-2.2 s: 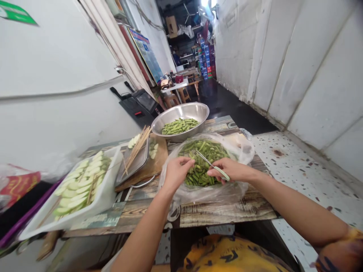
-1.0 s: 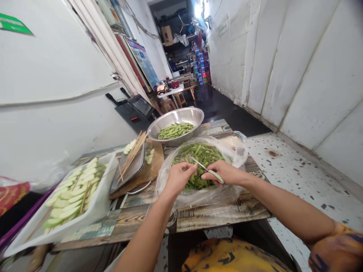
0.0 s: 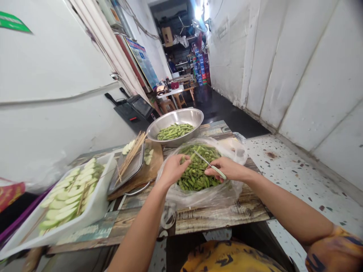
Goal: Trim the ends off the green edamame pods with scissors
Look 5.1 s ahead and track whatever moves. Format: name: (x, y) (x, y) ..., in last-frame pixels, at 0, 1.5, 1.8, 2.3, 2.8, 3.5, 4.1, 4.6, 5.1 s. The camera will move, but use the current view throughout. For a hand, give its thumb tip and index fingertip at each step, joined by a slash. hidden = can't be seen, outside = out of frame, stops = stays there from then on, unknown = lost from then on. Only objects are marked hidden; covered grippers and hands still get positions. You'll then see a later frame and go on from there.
scissors with pale green handles: (210, 165) (208, 168) (207, 167) (206, 169) (207, 168) (205, 169) (204, 171) (204, 173) (207, 169)
handful of green edamame pods: (184, 160) (184, 168) (187, 170) (183, 171) (188, 171) (185, 173) (185, 169) (183, 167) hidden
left hand: (190, 160)/(190, 161) (189, 159)/(186, 160) (191, 161)/(189, 162) (187, 160)/(187, 161) (190, 162)/(193, 161) (188, 161)/(185, 164) (190, 161)/(185, 163) (186, 161)/(181, 164) (165, 119)/(156, 116)
right hand: (204, 174)/(214, 177) (200, 172)/(207, 180) (200, 172)/(207, 179) (198, 175)/(208, 180) (198, 175)/(211, 180) (198, 177)/(204, 180) (198, 181)/(204, 182) (198, 182)/(209, 185) (201, 177)/(211, 178)

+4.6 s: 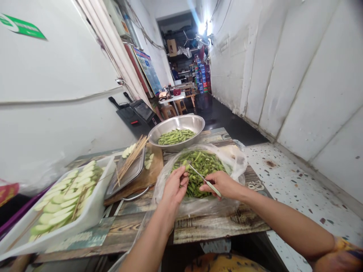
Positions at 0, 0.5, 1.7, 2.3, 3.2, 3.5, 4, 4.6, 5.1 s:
scissors with pale green handles: (205, 180) (208, 176) (211, 170) (210, 165) (204, 183) (206, 182) (206, 179) stops
handful of green edamame pods: hidden hidden hidden hidden (181, 170) (182, 172) (187, 173) (186, 171) (191, 173)
left hand: (187, 167)/(181, 169) (168, 125)/(159, 121) (184, 181)/(192, 168) (199, 160)/(198, 151) (185, 167)/(185, 165) (186, 170)/(187, 167) (191, 172)/(193, 170) (192, 169)/(191, 168) (193, 168)/(190, 169)
right hand: (199, 188)/(209, 192) (202, 183)/(211, 185) (202, 174)/(213, 178) (203, 167)/(208, 172) (200, 193)/(207, 195) (199, 188)/(209, 194) (199, 186)/(204, 191) (199, 182)/(209, 187) (198, 185)/(205, 188)

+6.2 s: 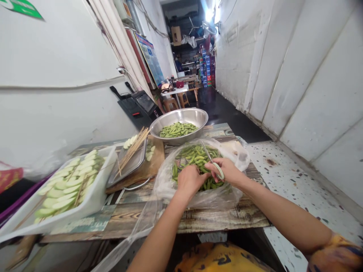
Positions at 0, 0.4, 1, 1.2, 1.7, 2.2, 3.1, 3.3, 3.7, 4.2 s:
scissors with pale green handles: (213, 162) (214, 160) (210, 172) (209, 172) (210, 175) (210, 172) (208, 175) (208, 176) (215, 162) (213, 163)
handful of green edamame pods: (189, 166) (194, 167) (185, 168) (184, 167) (184, 169) (185, 170) (189, 172) (188, 176) (183, 167) hidden
left hand: (208, 174)/(199, 177) (199, 168)/(198, 167) (193, 167)/(191, 168) (191, 165)/(188, 166) (192, 166)/(187, 168) (196, 167)/(192, 167) (196, 167)/(196, 177) (196, 168)/(194, 177) (189, 157)/(189, 166) (197, 165)/(195, 165)
right hand: (204, 166)/(211, 172) (205, 166)/(211, 172) (201, 177)/(212, 183) (202, 177)/(212, 184) (202, 182)/(212, 185) (201, 177)/(210, 184) (200, 186)/(207, 186) (202, 186)/(214, 189) (205, 166)/(213, 170) (205, 168)/(210, 172)

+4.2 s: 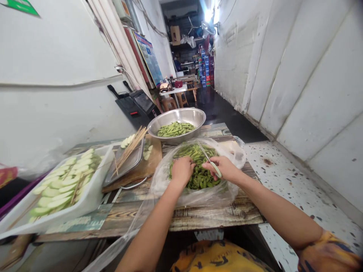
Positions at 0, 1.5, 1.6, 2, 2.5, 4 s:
scissors with pale green handles: (210, 162) (208, 165) (208, 167) (206, 172) (205, 172) (211, 159)
right hand: (202, 167)/(207, 170) (200, 171)/(203, 175) (199, 173)/(203, 176) (198, 180)/(204, 181) (199, 179)/(208, 182) (202, 162)/(209, 170)

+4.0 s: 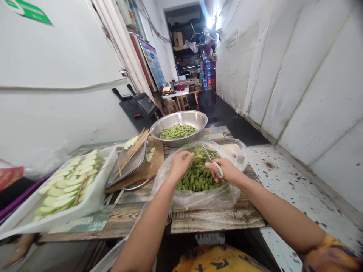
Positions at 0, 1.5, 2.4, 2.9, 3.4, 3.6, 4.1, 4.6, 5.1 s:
scissors with pale green handles: (212, 162) (210, 167) (208, 170) (209, 168) (208, 172) (215, 158) (216, 156) (213, 162) (211, 166)
handful of green edamame pods: hidden (187, 156) (191, 162) (185, 158) (186, 159) (180, 160) (183, 160) (185, 160) (188, 159)
right hand: (204, 164)/(211, 172) (202, 169)/(209, 176) (201, 176)/(212, 181) (201, 172)/(209, 179) (200, 175)/(209, 181) (207, 160)/(209, 167) (208, 157)/(209, 164) (205, 164)/(210, 171) (202, 169)/(212, 177)

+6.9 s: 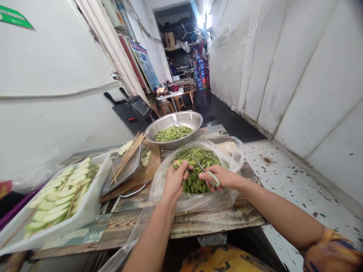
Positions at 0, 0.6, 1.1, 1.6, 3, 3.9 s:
scissors with pale green handles: (205, 172) (204, 173) (205, 169) (216, 151) (204, 173) (212, 159)
handful of green edamame pods: (181, 165) (181, 169) (158, 122) hidden hidden hidden
green edamame pod: hidden hidden hidden hidden (188, 164) (189, 156)
left hand: (188, 159)/(188, 166) (189, 163)/(187, 167) (155, 111)/(158, 116) (203, 160)/(205, 159) (190, 162)/(186, 163) (193, 158)/(194, 158)
right hand: (197, 177)/(207, 183) (197, 178)/(204, 185) (198, 172)/(208, 179) (209, 152)/(210, 159) (197, 179)/(206, 184) (203, 160)/(210, 168)

